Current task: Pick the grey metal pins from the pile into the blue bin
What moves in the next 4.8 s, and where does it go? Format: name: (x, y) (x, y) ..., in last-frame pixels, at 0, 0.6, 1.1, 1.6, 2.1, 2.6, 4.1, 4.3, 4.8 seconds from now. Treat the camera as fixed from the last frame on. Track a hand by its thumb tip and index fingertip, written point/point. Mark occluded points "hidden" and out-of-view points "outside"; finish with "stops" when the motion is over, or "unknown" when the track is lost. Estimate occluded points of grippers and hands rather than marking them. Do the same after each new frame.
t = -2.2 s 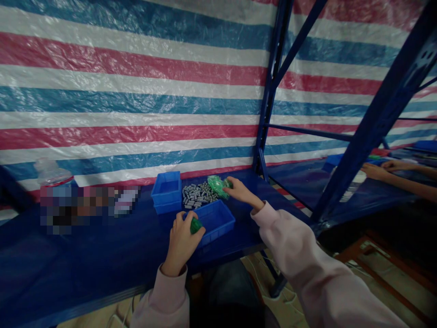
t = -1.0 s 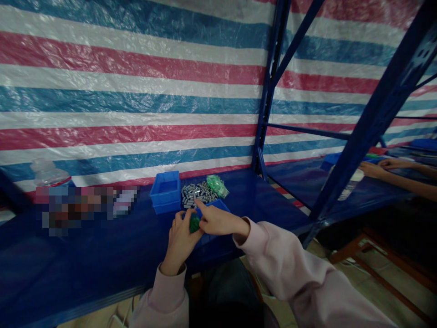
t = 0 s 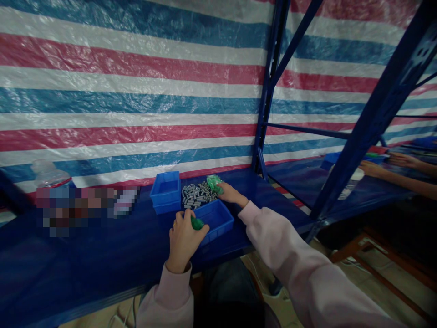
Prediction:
small green plastic bag: hidden (215, 184) (197, 217) hidden hidden hidden hidden hidden hidden
left hand: (203, 224)/(195, 219) (203, 224)/(195, 219) (205, 224)/(196, 215) (203, 225)/(201, 212) (204, 225)/(202, 220) (204, 225)/(202, 221) (205, 224)/(200, 209) (203, 225)/(199, 207) (199, 224)/(201, 214)
right hand: (220, 195)/(214, 186) (219, 188)/(216, 183) (203, 217)/(199, 216) (207, 224)/(194, 205) (222, 193)/(218, 185) (224, 195)/(223, 192) (203, 212)/(198, 203) (200, 215)/(196, 197) (197, 226)/(196, 200)

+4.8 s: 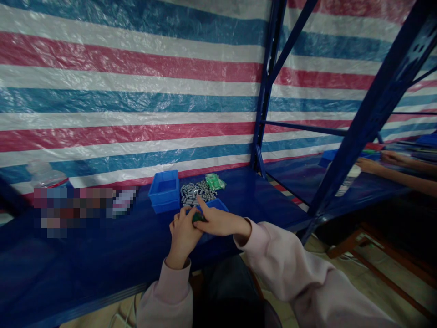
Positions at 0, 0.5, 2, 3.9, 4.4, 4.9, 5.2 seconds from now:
small green plastic bag: hidden hidden hidden hidden (213, 182) (214, 189) (204, 212)
left hand: (198, 223)/(200, 213) (202, 222)/(201, 217) (204, 222)/(201, 216) stops

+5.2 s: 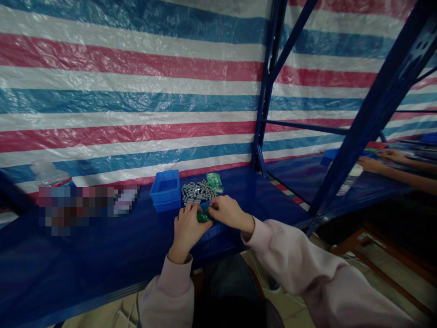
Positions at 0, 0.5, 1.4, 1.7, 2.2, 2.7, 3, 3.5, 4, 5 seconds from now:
small green plastic bag: hidden hidden hidden hidden hidden (214, 177) (211, 196) (205, 211) hidden hidden
right hand: (211, 208)/(211, 211) (208, 213)/(206, 213) (216, 184)/(210, 180) (217, 190)/(213, 184) (216, 190)/(217, 182) (217, 178)/(217, 178) (213, 197)/(212, 196) (210, 212)/(204, 206) (213, 217)/(202, 191) (222, 189)/(213, 180)

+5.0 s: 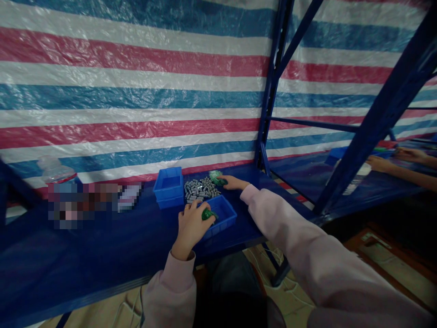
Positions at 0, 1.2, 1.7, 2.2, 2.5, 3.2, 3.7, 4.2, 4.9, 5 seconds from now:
small green plastic bag: hidden hidden hidden hidden hidden (218, 173) (214, 206) hidden hidden hidden
left hand: (211, 216)/(210, 212) (212, 216)/(210, 211) (223, 220)/(220, 208) (220, 214)/(216, 215) (222, 214)/(215, 215) (222, 214)/(215, 216) (221, 213)/(213, 207) (221, 213)/(216, 211) stops
right hand: (225, 187)/(216, 178) (218, 213)/(209, 205) (218, 218)/(208, 192) (221, 174)/(216, 167) (220, 185)/(221, 179) (223, 176)/(223, 179) (220, 210)/(221, 211) (215, 195)/(214, 200) (214, 178)/(207, 173) (215, 178)/(208, 174)

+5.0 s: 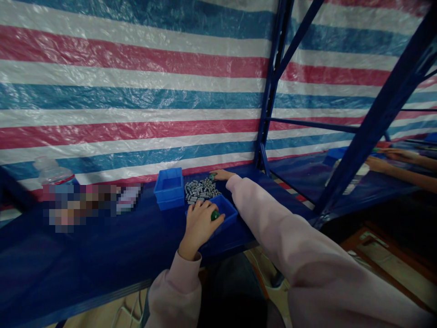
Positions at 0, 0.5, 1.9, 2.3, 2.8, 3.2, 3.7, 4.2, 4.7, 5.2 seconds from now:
small green plastic bag: hidden hidden hidden (228, 189) (228, 181) (217, 210) hidden hidden hidden hidden
right hand: (216, 179)/(208, 174) (225, 192)/(220, 183) (224, 195)/(217, 194) (231, 195)/(228, 188) (232, 186)/(230, 184) (223, 208)/(223, 210) (225, 214)/(220, 208) (232, 198)/(233, 190) (226, 195)/(226, 188) (232, 190)/(232, 191)

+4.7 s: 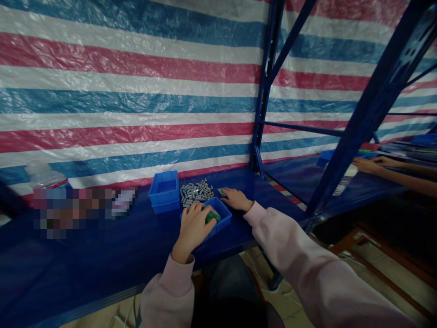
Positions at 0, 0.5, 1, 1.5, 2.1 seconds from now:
blue plastic bin: (214, 217) (214, 217) (214, 217) (213, 219) (229, 224)
stack of green plastic bags: (212, 217) (212, 217) (211, 216) (210, 215) (228, 223)
small green plastic bag: (223, 192) (223, 191) (216, 205) hidden hidden
left hand: (213, 218)/(214, 216) (213, 218)/(213, 215) (214, 217)/(212, 214) (213, 218)/(215, 205) (221, 245)/(217, 215)
right hand: (221, 198)/(221, 190) (227, 192)/(227, 193) (219, 204)/(217, 200) (216, 219)/(219, 221) (243, 211)/(239, 205)

